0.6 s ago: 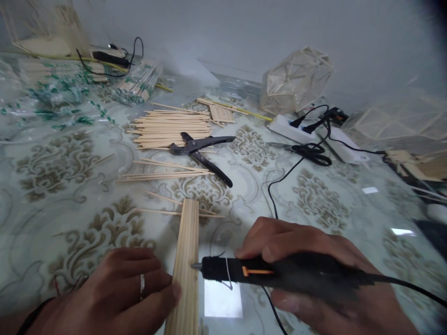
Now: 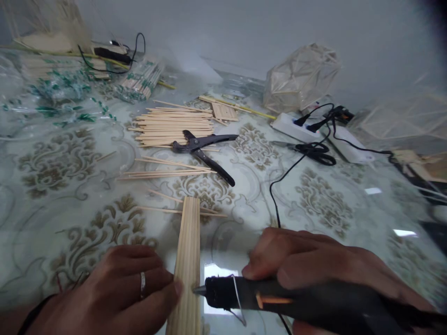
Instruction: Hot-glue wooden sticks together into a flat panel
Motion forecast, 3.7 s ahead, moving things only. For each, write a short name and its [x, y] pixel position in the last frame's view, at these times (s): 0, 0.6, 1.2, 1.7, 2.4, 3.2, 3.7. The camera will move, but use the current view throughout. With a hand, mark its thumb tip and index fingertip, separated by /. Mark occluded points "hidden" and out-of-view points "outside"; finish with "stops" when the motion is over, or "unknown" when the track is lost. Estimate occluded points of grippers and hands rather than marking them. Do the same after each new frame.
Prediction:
black hot glue gun: [300, 301] [286, 275] [274, 254] [267, 235] [267, 237] [285, 265] [299, 294]
right hand: outside/[266, 297] [269, 294]/[265, 270] [256, 269]/[255, 249] [249, 244]/[249, 235] [248, 244]/[251, 235] [263, 285]/[265, 261] [279, 314]/[266, 280]

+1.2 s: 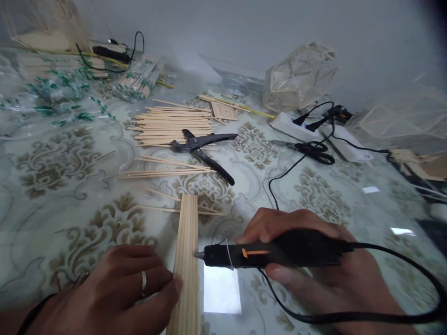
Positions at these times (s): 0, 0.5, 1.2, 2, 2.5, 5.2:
black hot glue gun: [274, 252] [266, 234] [267, 235] [284, 263] [299, 291] hidden
left hand: [157, 310]/[177, 294] [152, 302]/[175, 289] outside/[175, 289] outside/[172, 301] outside/[174, 296] outside/[178, 298]
right hand: [256, 267]/[255, 247] [248, 242]/[248, 233] [248, 243]/[251, 233] [263, 283]/[265, 259] [279, 311]/[266, 277] unknown

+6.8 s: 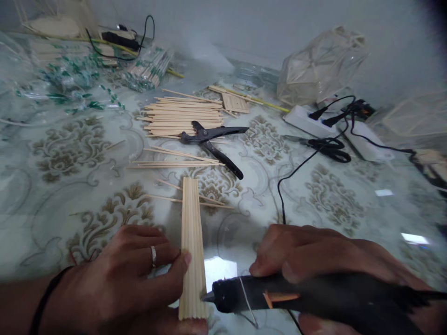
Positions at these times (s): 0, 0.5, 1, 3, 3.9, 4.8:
black hot glue gun: [311, 298] [310, 292] [305, 287] [316, 293] [306, 290] [299, 279]
left hand: [204, 324]/[193, 274] [205, 321]/[192, 272] [207, 313]/[191, 268] [188, 291]/[182, 255] [194, 298]/[186, 259] [191, 287]/[187, 260]
right hand: outside/[283, 287] outside/[284, 285] [296, 312]/[279, 267] [301, 327]/[286, 277] [280, 324]/[280, 276] [262, 276]/[265, 261]

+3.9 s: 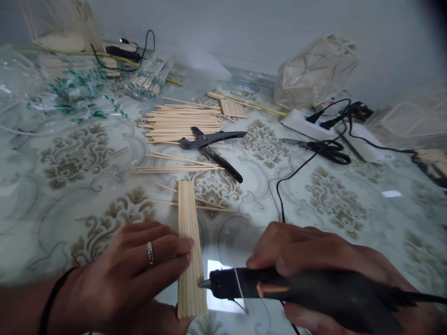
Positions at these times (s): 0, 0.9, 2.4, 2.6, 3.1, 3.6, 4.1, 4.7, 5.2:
black hot glue gun: [302, 290] [296, 280] [286, 264] [288, 266] [290, 270] [296, 279] [283, 253] [287, 269] [274, 248]
left hand: [196, 301]/[187, 262] [192, 290]/[188, 263] [199, 297]/[180, 272] [202, 299]/[181, 276] [201, 301]/[181, 273] [198, 300]/[182, 268] [194, 295]/[177, 266] [197, 316]/[180, 277] [198, 314]/[182, 271]
right hand: [279, 324]/[277, 277] [261, 278]/[263, 263] [258, 275]/[260, 259] [263, 285]/[262, 262] [269, 289]/[267, 266] [279, 297]/[272, 263] [271, 264]/[266, 248] [280, 294]/[270, 264] [259, 255]/[253, 243]

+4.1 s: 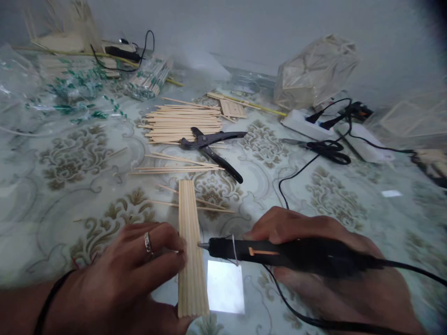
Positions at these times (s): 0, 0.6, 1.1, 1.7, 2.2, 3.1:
black hot glue gun: [285, 255] [289, 271] [276, 249] [268, 238] [261, 228] [253, 212]
left hand: [195, 297]/[177, 267] [198, 319]/[181, 279] [198, 318]/[183, 274] [198, 309]/[182, 274] [197, 312]/[184, 273] [199, 316]/[189, 256]
right hand: [273, 266]/[268, 249] [283, 297]/[272, 266] [261, 257]/[255, 245] [250, 247]/[250, 232] [249, 233]/[248, 222] [243, 215]/[242, 210]

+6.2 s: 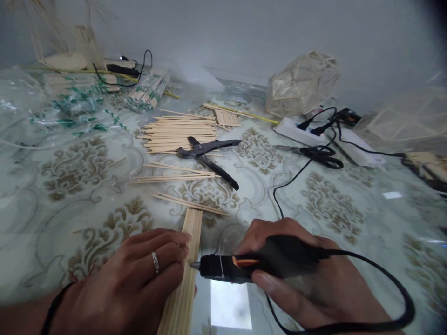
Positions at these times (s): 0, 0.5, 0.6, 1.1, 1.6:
black hot glue gun: [260, 262] [259, 259] [259, 257] [254, 246] [250, 241]
right hand: [245, 263]/[247, 265] [245, 263]/[246, 263] [244, 261]/[247, 264] [242, 248]/[245, 248] [240, 238]/[239, 241]

